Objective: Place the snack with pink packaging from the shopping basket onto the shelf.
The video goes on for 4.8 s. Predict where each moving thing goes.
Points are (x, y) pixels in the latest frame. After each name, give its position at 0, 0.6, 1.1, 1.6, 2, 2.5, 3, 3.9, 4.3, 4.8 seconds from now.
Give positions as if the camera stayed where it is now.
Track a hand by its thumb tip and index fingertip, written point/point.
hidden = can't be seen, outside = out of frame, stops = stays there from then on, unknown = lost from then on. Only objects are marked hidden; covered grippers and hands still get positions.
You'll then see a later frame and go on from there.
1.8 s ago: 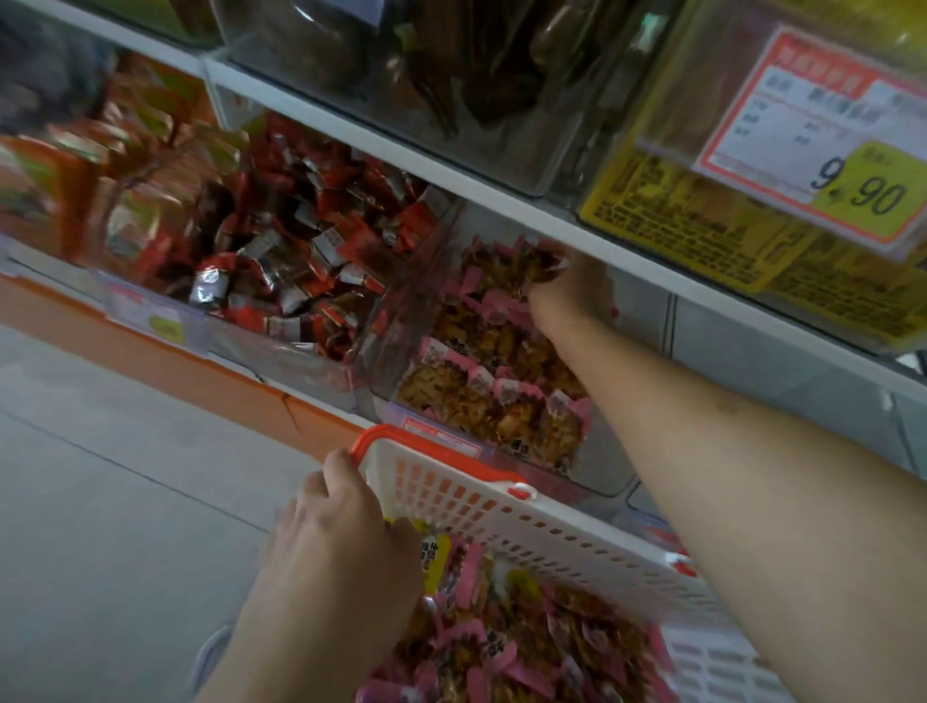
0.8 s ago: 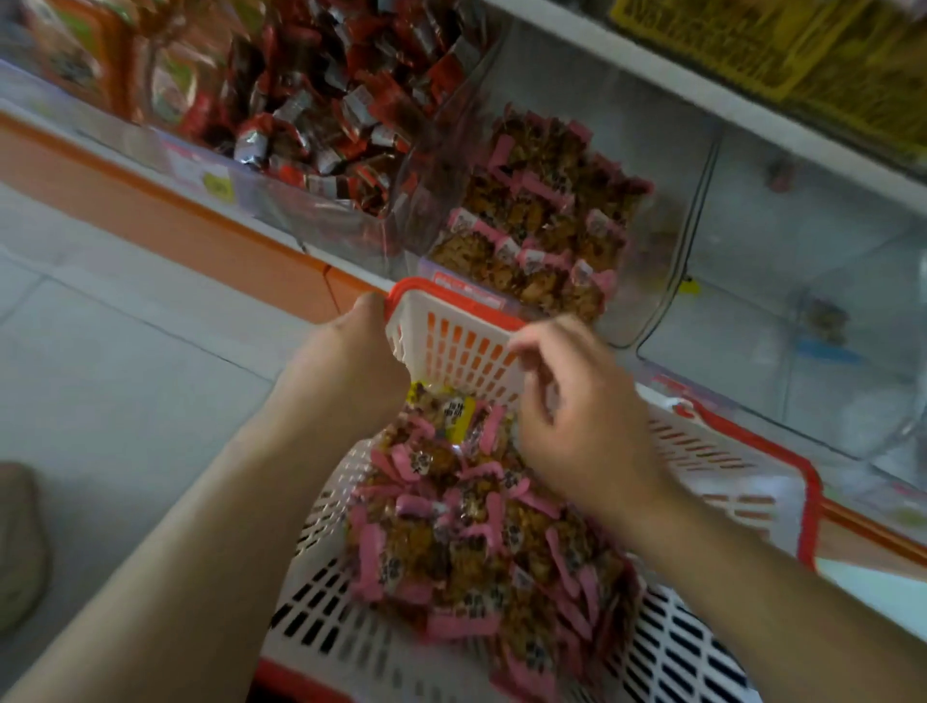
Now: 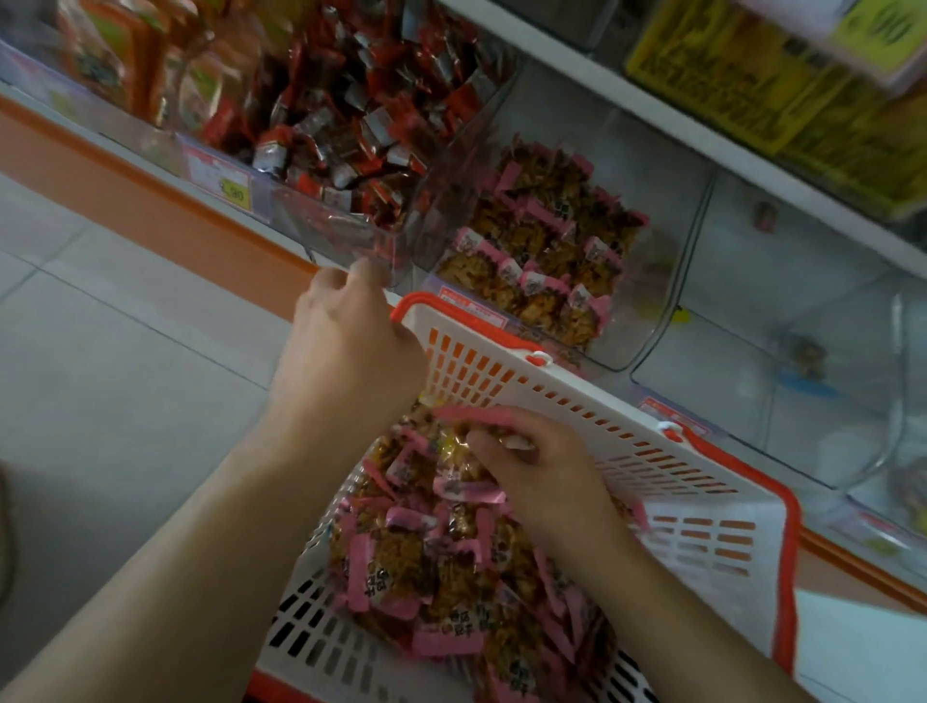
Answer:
pink snack packet: (469, 452) (564, 372) (567, 374) (590, 183) (570, 177) (547, 170) (527, 164) stops
pink snack packet: hidden hidden hidden hidden hidden hidden hidden (508, 449) (534, 370) (551, 364)
left hand: (390, 328)/(391, 279) (555, 363)/(565, 322) (556, 393)/(598, 336) (627, 208)/(621, 160) (599, 212)/(604, 174) (588, 196)/(609, 186) (379, 439)/(422, 318) (419, 324)/(435, 329) (579, 340)/(588, 370) (566, 365)/(595, 365)
right hand: (468, 432)/(449, 410) (606, 408)/(603, 370) (603, 376)/(617, 348) (632, 419)/(664, 360) (616, 418)/(645, 366) (623, 412)/(651, 359) (529, 474)/(523, 432) (532, 421)/(512, 410) (600, 417)/(590, 364) (628, 389)/(646, 339)

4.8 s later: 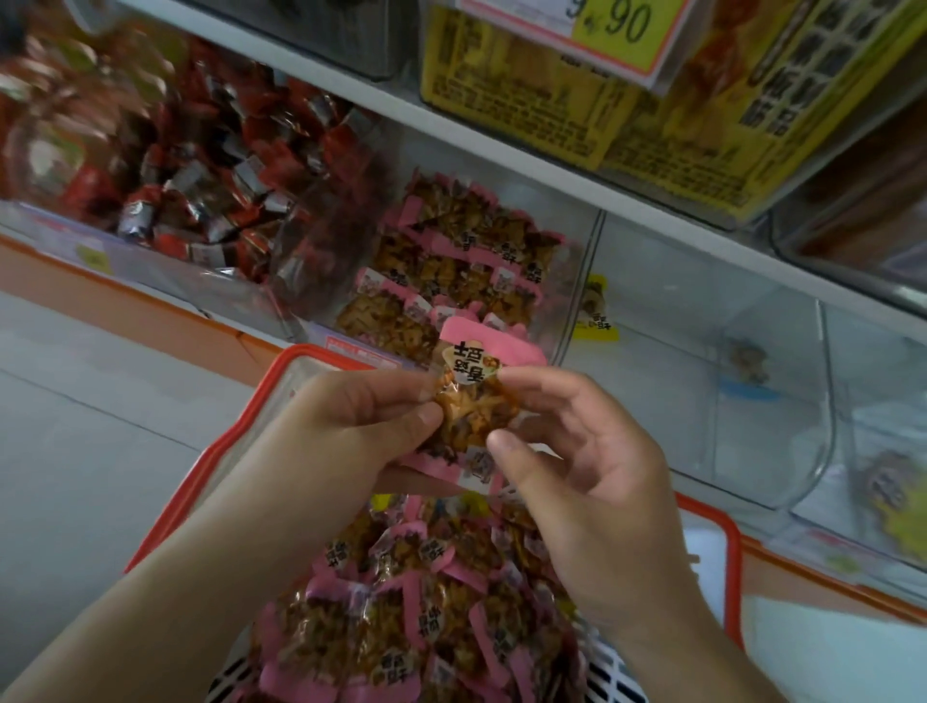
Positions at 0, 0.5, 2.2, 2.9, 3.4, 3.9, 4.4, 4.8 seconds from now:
pink snack packet: (472, 403) (458, 429) hidden (456, 214) stops
left hand: (433, 419)/(465, 415) (434, 384)/(435, 363) (520, 243)/(541, 227) (272, 445)/(315, 357) (276, 480)/(287, 351) (287, 467)/(290, 397) (333, 413)/(366, 419) (330, 420)/(366, 420)
right hand: (492, 443)/(501, 385) (476, 447)/(461, 454) (512, 520)/(553, 456) (508, 502)/(514, 442) (383, 553)/(425, 511) (394, 596)/(387, 531) (435, 547)/(421, 542) (404, 539)/(400, 513)

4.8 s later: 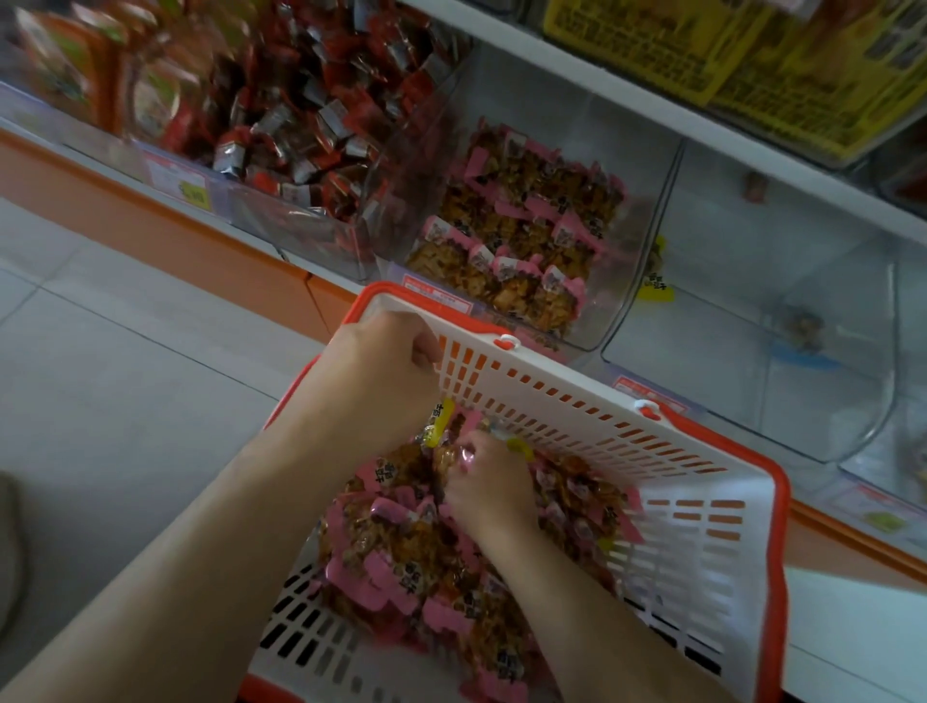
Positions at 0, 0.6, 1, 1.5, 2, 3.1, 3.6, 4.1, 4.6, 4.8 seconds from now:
pink snack packet: (458, 457) (506, 367) (524, 387) (534, 370) (466, 190) (460, 201) stops
pink snack packet: hidden hidden hidden hidden hidden hidden (413, 432) (499, 390) (556, 365) (565, 389)
left hand: (412, 348)/(441, 351) (468, 343)/(488, 309) (484, 349)/(529, 321) (476, 290)/(493, 290) (407, 333)/(367, 290) (315, 370)/(336, 345) (323, 350)/(328, 323) (501, 362)/(502, 361) (539, 420)/(525, 388) (557, 390)/(553, 362)
right hand: (459, 470)/(455, 448) (558, 436)/(546, 360) (562, 377)/(560, 324) (539, 391)/(555, 314) (468, 190)/(474, 154) (408, 471)/(404, 428) (389, 436)/(413, 405) (472, 415)/(482, 367) (587, 333)/(604, 313) (572, 351)/(586, 324)

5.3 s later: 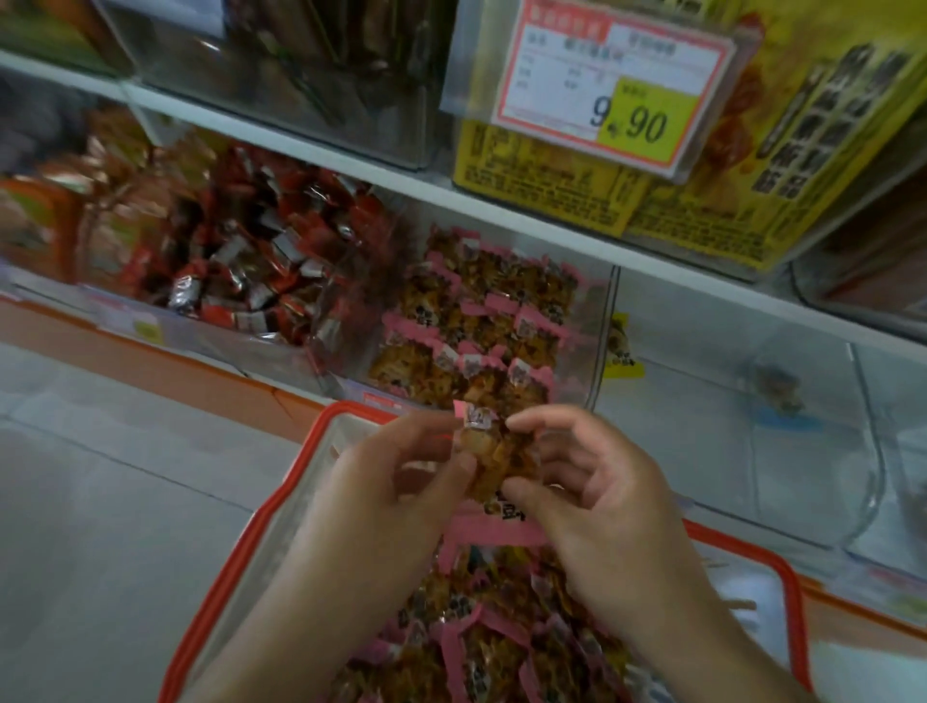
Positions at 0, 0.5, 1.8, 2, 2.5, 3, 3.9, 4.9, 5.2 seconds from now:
pink snack packet: (494, 471) (462, 297) (461, 314) stops
pink snack packet: hidden hidden hidden hidden hidden hidden (523, 457) (519, 366) (516, 321)
left hand: (468, 453)/(478, 434) (364, 473)/(310, 407) (258, 524)/(293, 472) (264, 515)/(286, 487) (289, 510)/(299, 491) (285, 502)/(291, 482) (502, 493)/(508, 514) (492, 397)/(515, 335) (506, 327)/(523, 280)
right hand: (499, 489)/(510, 424) (470, 292)/(473, 261) (335, 580)/(348, 544) (327, 579)/(337, 587) (405, 593)/(396, 545) (393, 582)/(373, 547) (537, 481)/(538, 459) (605, 483)/(637, 416) (612, 474)/(646, 402)

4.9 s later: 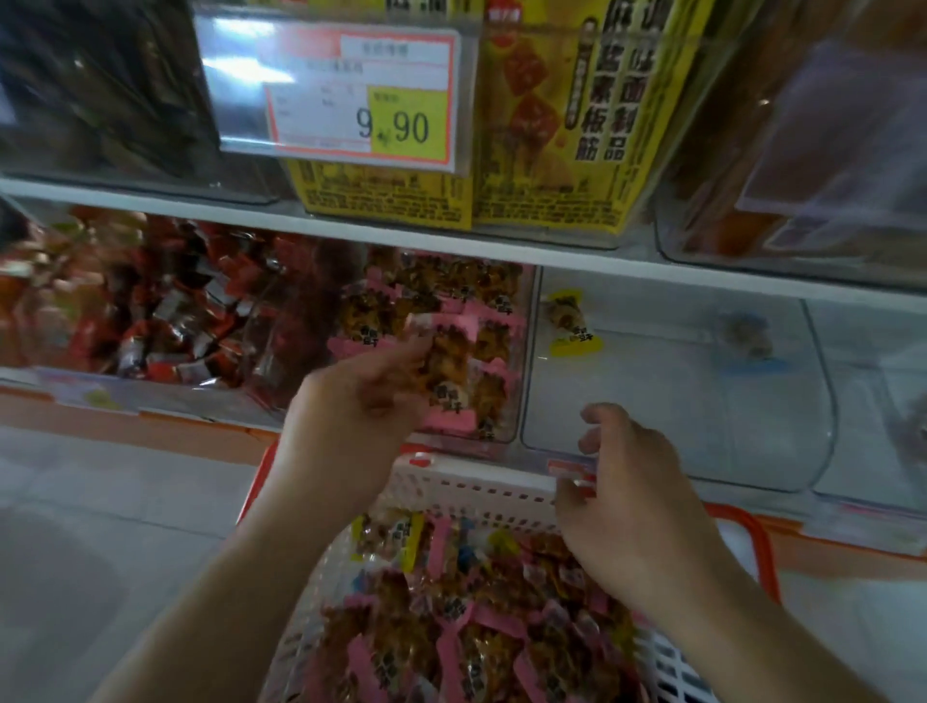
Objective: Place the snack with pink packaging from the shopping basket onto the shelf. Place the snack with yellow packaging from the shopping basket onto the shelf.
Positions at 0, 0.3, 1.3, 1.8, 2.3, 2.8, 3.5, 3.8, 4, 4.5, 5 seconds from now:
pink snack packet: (448, 371) (458, 323) stops
pink snack packet: hidden hidden hidden hidden (390, 549) (458, 466) (440, 402) (485, 311) (497, 326) (493, 332) (493, 332)
left hand: (424, 406)/(433, 342) (448, 330)/(457, 281) (253, 564)/(228, 483) (254, 595)/(246, 552) (332, 469)/(351, 521) (431, 471)/(436, 427) (419, 415)/(413, 369) (480, 311)/(473, 279) (482, 325)/(487, 303) (425, 339)/(442, 324) (235, 578)/(229, 564)
right hand: (554, 472)/(579, 398) (558, 461)/(585, 383) (489, 581)/(459, 567) (424, 693)/(388, 643) (418, 543)/(387, 528) (495, 472)/(478, 435) (558, 507)/(551, 427) (577, 488)/(559, 424) (565, 482)/(556, 437) (603, 450)/(582, 429) (484, 643)/(480, 566)

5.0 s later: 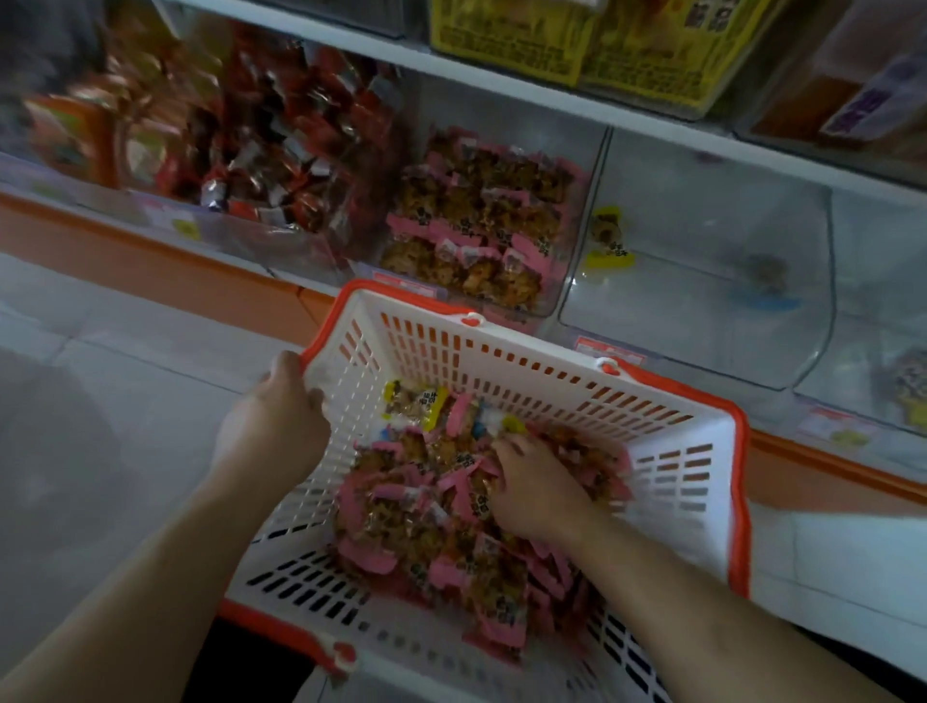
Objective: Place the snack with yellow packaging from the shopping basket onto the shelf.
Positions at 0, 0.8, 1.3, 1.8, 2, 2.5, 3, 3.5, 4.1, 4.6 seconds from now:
pink snack packet: (475, 486) (493, 373) (471, 377) (481, 308) (427, 229) (394, 243) stops
pink snack packet: hidden hidden hidden hidden hidden hidden hidden (449, 426) (454, 365) (495, 329)
left hand: (306, 391)/(300, 382) (456, 341)/(460, 353) (482, 313)/(468, 292) (364, 275)/(370, 263) (367, 339)/(342, 319) (364, 334)/(336, 314) (307, 362)/(314, 351) (311, 362)/(318, 356) (469, 364)/(469, 358) (474, 335)/(481, 337)
right hand: (493, 484)/(494, 433) (496, 384)/(488, 340) (472, 387)/(502, 354) (489, 321)/(503, 276) (435, 230)/(445, 195) (393, 251)/(403, 231) (424, 374)/(425, 383) (442, 414)/(454, 422) (472, 333)/(461, 345) (527, 298)/(515, 310)

